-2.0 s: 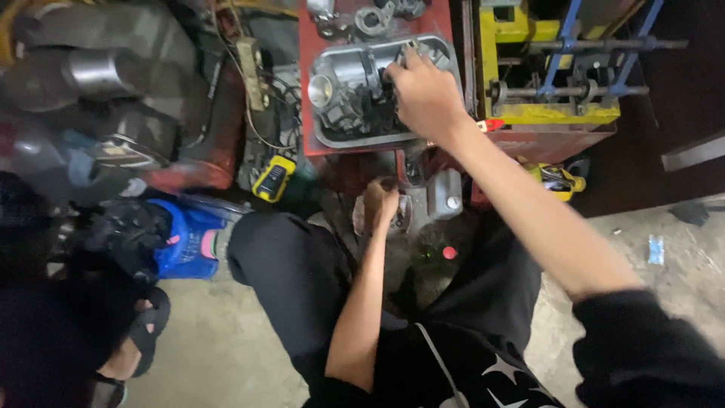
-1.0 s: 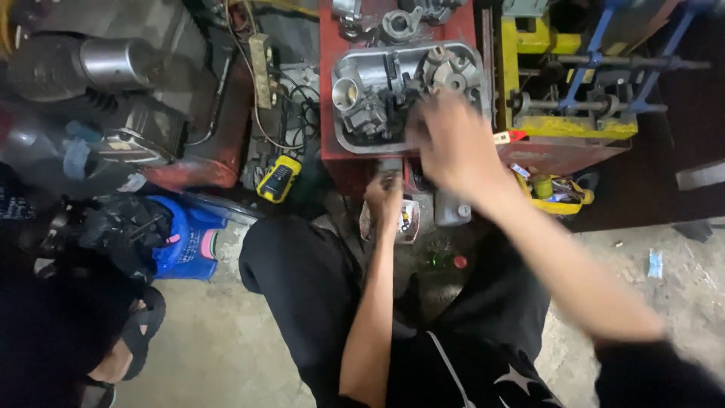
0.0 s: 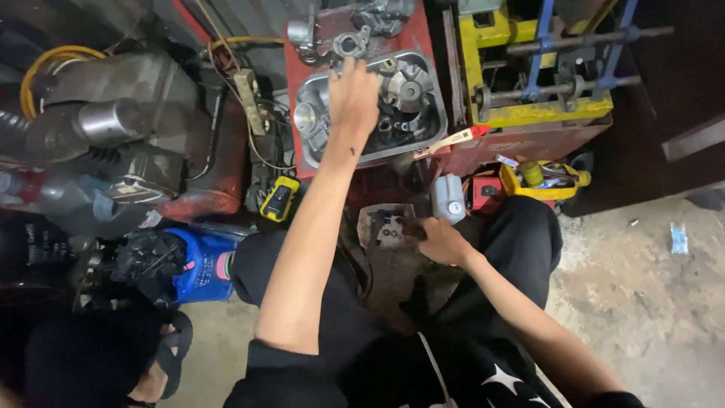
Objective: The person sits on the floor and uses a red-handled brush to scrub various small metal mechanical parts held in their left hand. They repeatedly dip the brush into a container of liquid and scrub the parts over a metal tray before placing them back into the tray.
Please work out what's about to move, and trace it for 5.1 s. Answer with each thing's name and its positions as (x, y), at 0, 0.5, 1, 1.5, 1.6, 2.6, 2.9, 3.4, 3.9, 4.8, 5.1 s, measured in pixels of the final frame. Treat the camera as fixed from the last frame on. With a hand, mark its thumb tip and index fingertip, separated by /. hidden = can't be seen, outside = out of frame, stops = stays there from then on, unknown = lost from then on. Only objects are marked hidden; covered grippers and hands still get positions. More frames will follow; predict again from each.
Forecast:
left hand: (361, 94)/(368, 90) (353, 92)/(362, 84) (352, 87)/(359, 77) (361, 89)/(354, 88) (363, 91)/(356, 89) (357, 82)/(361, 82) (357, 76)/(358, 83) (357, 76)/(363, 50) (385, 211)/(380, 214) (389, 237)/(379, 236) (387, 238)/(373, 236)
right hand: (418, 242)/(415, 233) (411, 249)/(404, 242) (413, 246)/(411, 238) (419, 246)/(414, 237) (420, 247)/(415, 239) (416, 252)/(410, 247) (412, 255)/(409, 246) (393, 221)/(385, 216) (404, 212)/(402, 204) (371, 115)/(369, 95) (377, 95)/(367, 80)

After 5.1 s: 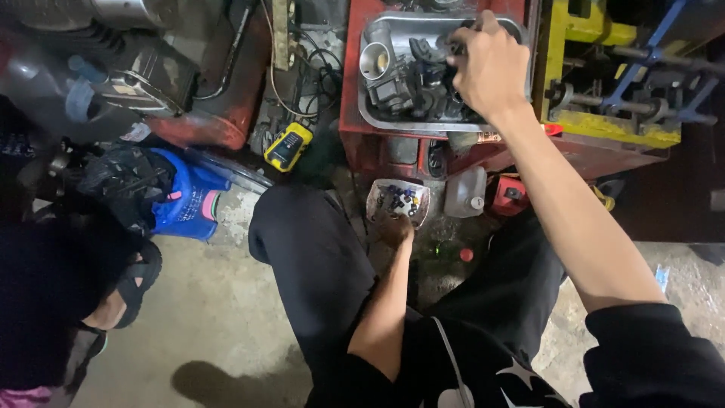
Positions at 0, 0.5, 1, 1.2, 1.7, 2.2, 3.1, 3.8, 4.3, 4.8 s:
red-handled brush: (489, 136) (489, 136) (489, 136) (489, 136) (489, 136) (489, 136) (489, 136) (663, 159) (604, 85) outside
shiny metal sleeve: (462, 99) (462, 99) (462, 99) (462, 99) (462, 99) (462, 99) hidden (478, 89) (460, 85) (443, 78)
left hand: (397, 215)/(381, 210) (399, 220)/(392, 199) (399, 218)/(392, 197) (399, 217)/(389, 200) (402, 222)/(395, 196) (398, 207)/(397, 206) (460, 112)/(470, 81) (470, 80)/(471, 59) (444, 78)/(467, 69) (435, 58)/(450, 62)
right hand: (462, 58)/(457, 36) (442, 72)/(429, 58) (439, 72)/(428, 58) (434, 70)/(433, 52) (448, 65)/(439, 51) (429, 208)/(427, 204) (543, 132)/(534, 139) (677, 145)/(686, 133) (571, 72)/(609, 34) outside

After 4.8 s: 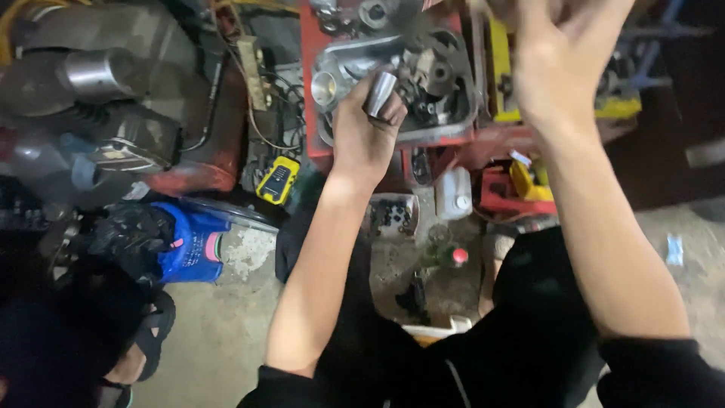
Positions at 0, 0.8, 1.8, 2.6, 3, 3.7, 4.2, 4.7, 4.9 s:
red-handled brush: (464, 3) (510, 19) (515, 31) (501, 46) (508, 61) (496, 54) (476, 75) (465, 84) (460, 77)
shiny metal sleeve: (381, 94) (392, 97) (417, 91) (413, 107) (412, 105) (404, 108) (403, 114) (399, 104) (397, 101)
left hand: (371, 78)/(384, 79) (389, 79)/(391, 79) (378, 68)/(424, 59) (351, 81)/(422, 70) (347, 79)/(422, 64) (324, 86)/(404, 59) (331, 88)/(413, 73) (326, 88)/(405, 78) (327, 87)/(403, 76)
right hand: outside (508, 35)/outside (509, 37)/(536, 10) (503, 58)/(513, 27) (507, 68)/(507, 44) (501, 64)/(503, 41) (487, 71)/(502, 44) (468, 101)/(469, 69) (465, 95)/(465, 66)

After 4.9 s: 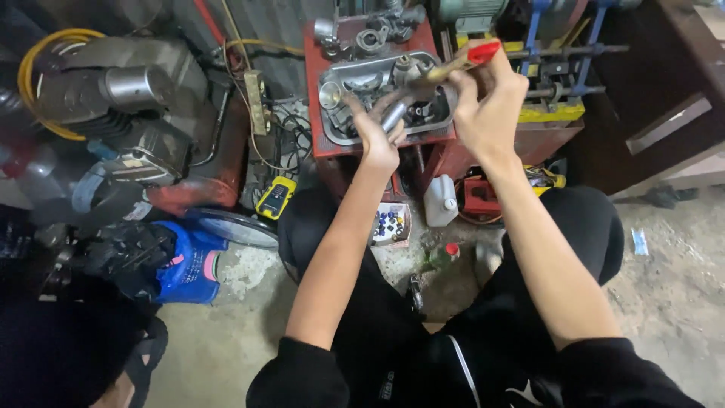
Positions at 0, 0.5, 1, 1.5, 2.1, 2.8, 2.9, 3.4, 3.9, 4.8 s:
red-handled brush: (451, 68) (449, 79) (447, 98) (449, 101) (492, 84) (493, 107) (484, 99) (481, 108) (475, 105) (474, 100)
shiny metal sleeve: (393, 116) (395, 123) (406, 135) (416, 133) (419, 126) (412, 127) (414, 124) (415, 130) (409, 127) (407, 133)
left hand: (339, 97)/(400, 89) (340, 101)/(402, 93) (356, 108)/(402, 113) (368, 106)/(415, 112) (375, 101)/(430, 104) (380, 101)/(422, 96) (383, 99)/(424, 95) (386, 101)/(423, 101) (380, 104)/(419, 103) (382, 107)/(413, 108)
right hand: (455, 83)/(454, 59) (459, 88)/(462, 60) (451, 106)/(453, 82) (438, 107)/(446, 89) (470, 96)/(467, 89) (464, 114)/(466, 113) (467, 105)/(466, 106) (463, 108)/(461, 111) (453, 108)/(450, 112) (455, 109)/(455, 110)

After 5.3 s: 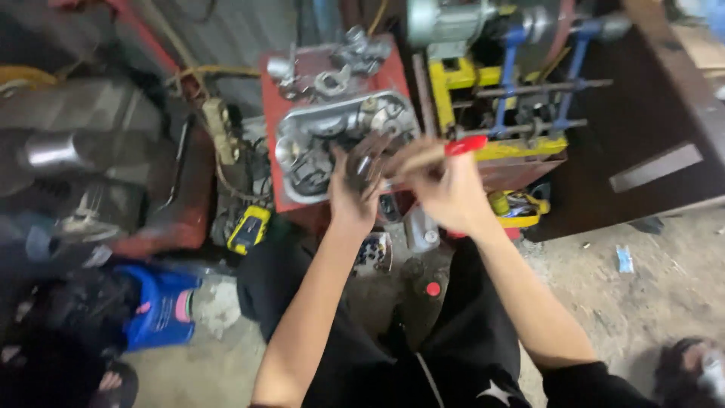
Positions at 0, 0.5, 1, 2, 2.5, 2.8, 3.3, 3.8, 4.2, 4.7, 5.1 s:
red-handled brush: (421, 159) (439, 132) (442, 167) (445, 173) (445, 146) (437, 181) (436, 169) (441, 148) (436, 164) (441, 144) (450, 161)
left hand: (333, 148)/(365, 154) (325, 144)/(371, 134) (337, 138)/(376, 132) (350, 136)/(359, 118) (349, 138)/(366, 120) (341, 134)/(356, 118) (344, 139)/(361, 117) (341, 140)/(358, 119) (340, 142)/(359, 121) (350, 144)/(364, 126) (344, 143)/(358, 128)
right hand: (413, 153)/(405, 169) (416, 140)/(409, 159) (410, 165)/(410, 176) (413, 186)/(419, 188) (409, 154)/(414, 162) (404, 197)/(408, 195) (405, 176)/(404, 183) (414, 152)/(411, 163) (404, 168)/(406, 180) (414, 155)/(412, 167) (413, 171)/(412, 175)

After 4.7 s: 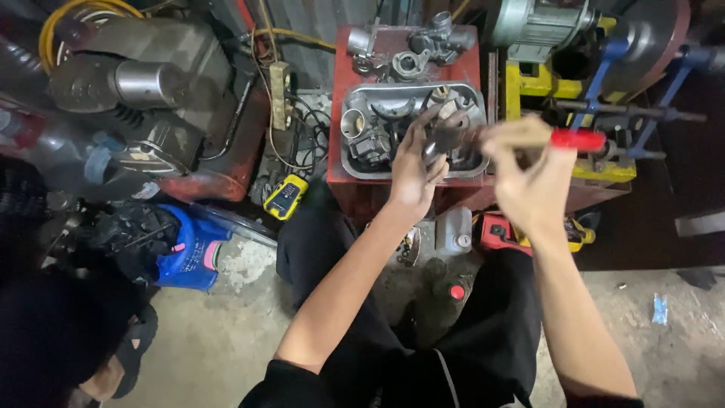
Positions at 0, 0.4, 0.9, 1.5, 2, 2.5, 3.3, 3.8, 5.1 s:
red-handled brush: (519, 138) (524, 156) (512, 139) (548, 132) (519, 138) (527, 158) (525, 143) (524, 151) (524, 154)
right hand: (487, 144)/(483, 156) (483, 160)/(483, 163) (479, 143)/(480, 152) (522, 134)/(530, 129) (497, 142)/(501, 142) (492, 167)/(497, 164) (493, 148)/(493, 153) (492, 153)/(494, 151) (489, 156)/(493, 160)

